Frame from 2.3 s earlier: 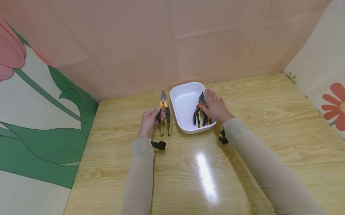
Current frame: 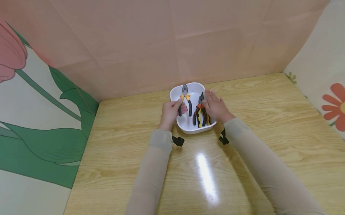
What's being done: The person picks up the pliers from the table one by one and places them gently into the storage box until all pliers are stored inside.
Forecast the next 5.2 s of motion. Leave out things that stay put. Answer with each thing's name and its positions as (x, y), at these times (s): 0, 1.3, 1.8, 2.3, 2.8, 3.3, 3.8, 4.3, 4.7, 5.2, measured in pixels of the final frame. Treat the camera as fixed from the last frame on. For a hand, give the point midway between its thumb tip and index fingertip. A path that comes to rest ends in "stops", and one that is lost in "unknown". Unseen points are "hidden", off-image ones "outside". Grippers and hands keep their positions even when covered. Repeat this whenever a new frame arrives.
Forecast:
black and orange handled pliers: hidden (191, 103) (191, 104) (191, 106) (192, 108) (193, 109) stops

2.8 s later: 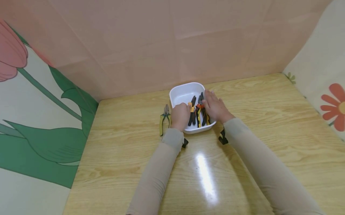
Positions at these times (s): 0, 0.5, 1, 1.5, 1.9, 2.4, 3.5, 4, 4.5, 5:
left hand: (196, 108) (197, 110) (197, 111) (196, 111) (196, 112) (197, 112) (197, 107) (196, 103) (194, 100) (190, 99)

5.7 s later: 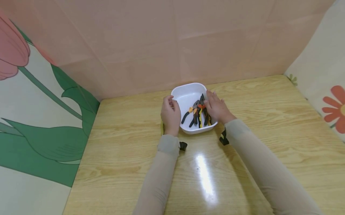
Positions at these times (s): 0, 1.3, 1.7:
left hand: (180, 98) (165, 104) unknown

